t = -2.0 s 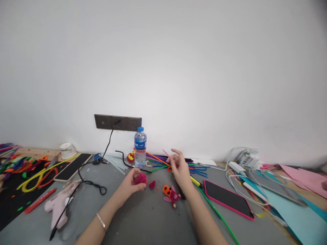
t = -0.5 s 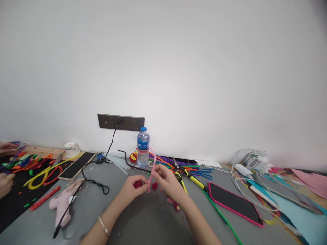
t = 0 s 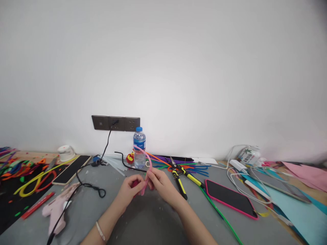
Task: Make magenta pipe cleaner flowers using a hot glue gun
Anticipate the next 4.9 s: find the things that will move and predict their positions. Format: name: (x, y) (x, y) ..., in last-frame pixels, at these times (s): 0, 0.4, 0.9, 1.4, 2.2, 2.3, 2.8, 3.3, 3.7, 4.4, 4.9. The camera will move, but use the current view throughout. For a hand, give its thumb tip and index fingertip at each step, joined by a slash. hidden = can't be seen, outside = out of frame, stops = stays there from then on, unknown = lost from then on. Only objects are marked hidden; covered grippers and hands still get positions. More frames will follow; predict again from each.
light pink pipe cleaner: (150, 165) (163, 161) (154, 166) (165, 160) (163, 162) (161, 164) (168, 159) (163, 160) (153, 169) (161, 166) (156, 169)
magenta coiled pipe cleaner flower: (135, 184) (129, 182) (146, 201) (136, 192) (139, 195) (142, 196) (137, 191) (137, 189) (144, 196) (133, 189) (141, 196)
left hand: (147, 181)/(144, 188) (139, 174)/(137, 180) (159, 204)/(155, 211) (146, 178)/(145, 183) (150, 184)/(146, 193) (154, 193)/(149, 202) (149, 182)/(150, 184) (149, 182)/(147, 187) (158, 199)/(154, 202) (139, 173)/(137, 179) (155, 196)/(150, 199)
right hand: (148, 171)/(147, 183) (161, 160)/(157, 168) (153, 166)/(152, 177) (163, 160)/(159, 168) (161, 160)/(160, 172) (160, 162)/(160, 173) (166, 158)/(161, 166) (160, 163)/(159, 174) (151, 170)/(154, 181) (143, 178)/(144, 184) (152, 185)/(154, 189)

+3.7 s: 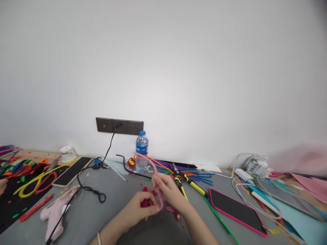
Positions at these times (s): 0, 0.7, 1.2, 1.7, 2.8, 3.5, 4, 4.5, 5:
light pink pipe cleaner: (156, 175) (164, 172) (159, 175) (175, 179) (168, 174) (171, 182) (162, 179) (161, 179) (166, 180)
magenta coiled pipe cleaner flower: (146, 203) (134, 195) (142, 204) (136, 199) (138, 203) (135, 200) (138, 206) stops
left hand: (161, 208)/(156, 211) (142, 179)/(139, 184) (157, 204)/(152, 207) (147, 184)/(144, 192) (153, 195)/(149, 202) (147, 184)/(143, 192) (154, 201)/(150, 203) (152, 196)/(146, 199) (152, 194)/(151, 197)
right hand: (154, 176)/(156, 188) (146, 185)/(146, 191) (155, 193)/(157, 197) (152, 190)/(155, 192) (155, 190)/(155, 194) (152, 190)/(153, 192) (155, 193)/(157, 193) (153, 189)/(154, 192) (156, 189)/(161, 189)

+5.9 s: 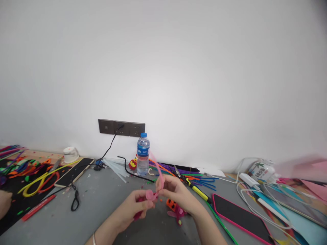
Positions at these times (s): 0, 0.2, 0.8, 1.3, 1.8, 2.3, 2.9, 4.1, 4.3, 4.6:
light pink pipe cleaner: (161, 186) (164, 186) (156, 205) (158, 190) (158, 193) (159, 194) (158, 188) (154, 186) stops
magenta coiled pipe cleaner flower: (138, 213) (136, 206) (139, 231) (134, 205) (135, 206) (138, 216) (137, 209) (136, 205) (135, 205) (136, 208)
left hand: (155, 204)/(154, 206) (150, 191)/(149, 192) (157, 233)/(151, 228) (147, 188)/(145, 192) (148, 188)/(145, 195) (157, 208)/(150, 212) (151, 192)/(146, 199) (148, 186)/(147, 194) (147, 186)/(144, 195) (150, 190)/(146, 198)
right hand: (158, 195)/(160, 194) (158, 190)/(161, 191) (156, 209)/(156, 209) (154, 194)/(158, 194) (155, 196)/(158, 198) (158, 197)/(158, 201) (158, 185)/(158, 187) (147, 187)/(153, 189) (148, 188)/(152, 189) (150, 189)/(152, 189)

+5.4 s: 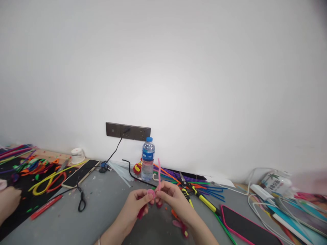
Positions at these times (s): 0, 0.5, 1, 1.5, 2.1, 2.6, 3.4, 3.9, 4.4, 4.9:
light pink pipe cleaner: (157, 191) (160, 202) (155, 192) (160, 207) (160, 188) (161, 187) (151, 195) (151, 197) (151, 197) (160, 186)
magenta coiled pipe cleaner flower: (141, 212) (141, 218) (140, 211) (146, 211) (143, 201) (145, 202) (145, 199) (145, 198) (146, 192) (142, 192)
left hand: (153, 192)/(152, 203) (161, 208)/(156, 213) (153, 193)/(152, 203) (164, 218)/(160, 222) (158, 204)/(155, 192) (159, 210)/(150, 177) (148, 202)/(149, 179) (149, 200)/(157, 184) (148, 201)/(152, 183) (152, 195)/(148, 196)
right hand: (156, 192)/(157, 195) (157, 207)/(159, 208) (156, 191)/(157, 193) (161, 209)/(162, 210) (160, 188)/(162, 195) (162, 186)/(167, 195) (152, 193)/(158, 201) (151, 195)/(154, 203) (150, 194)/(154, 200) (159, 184)/(165, 193)

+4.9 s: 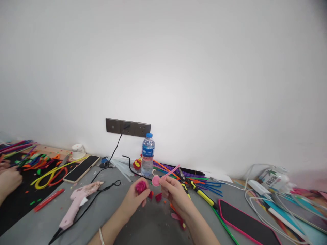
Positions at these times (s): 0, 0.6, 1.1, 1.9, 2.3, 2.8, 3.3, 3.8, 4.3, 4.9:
light pink pipe cleaner: (159, 180) (155, 191) (159, 208) (170, 173) (170, 173) (170, 174) (169, 174) (169, 174) (169, 173) (163, 179)
magenta coiled pipe cleaner flower: (141, 186) (141, 191) (149, 207) (145, 184) (145, 181) (147, 187) (150, 192) (153, 199) (154, 208) (151, 191)
left hand: (151, 189)/(148, 190) (156, 193)/(154, 199) (161, 217)/(157, 217) (145, 178)/(150, 182) (145, 180)/(145, 176) (147, 181)/(148, 186) (152, 189)/(149, 184) (157, 206)/(152, 195) (153, 227)/(158, 200) (156, 197)/(152, 194)
right hand: (158, 179)/(164, 188) (155, 186)/(157, 194) (159, 209)/(164, 214) (171, 172)/(178, 183) (171, 172)/(178, 183) (171, 172)/(177, 184) (170, 173)/(176, 184) (169, 173)/(176, 184) (170, 172)/(177, 183) (164, 177)/(170, 186)

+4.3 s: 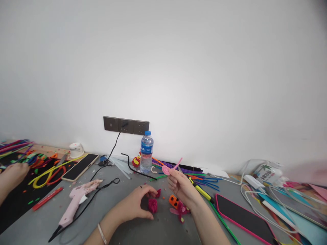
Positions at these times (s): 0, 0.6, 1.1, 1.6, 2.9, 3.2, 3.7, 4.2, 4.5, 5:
light pink pipe cleaner: (168, 170) (162, 176) (154, 183) (154, 182) (152, 184) (150, 185) (146, 185) (148, 183) (149, 184) (154, 183)
magenta coiled pipe cleaner flower: (153, 204) (150, 188) (146, 185) (147, 184) (149, 190) (147, 190) (144, 189) (145, 187) (147, 188) (146, 182)
left hand: (153, 222)/(157, 196) (155, 193)/(151, 190) (151, 189)/(149, 184) (152, 189)/(150, 181) (151, 184)/(153, 179) (150, 181)/(153, 181) (146, 176)/(148, 176) (148, 177)/(150, 177) (148, 178)/(150, 177) (150, 186)/(149, 176)
right hand: (169, 169)/(176, 179) (162, 173)/(169, 182) (154, 179)/(160, 187) (154, 178)/(158, 185) (152, 180)/(156, 187) (151, 182)/(153, 189) (146, 195)/(150, 198) (151, 182)/(153, 185) (150, 182)/(153, 187) (155, 181)/(158, 187)

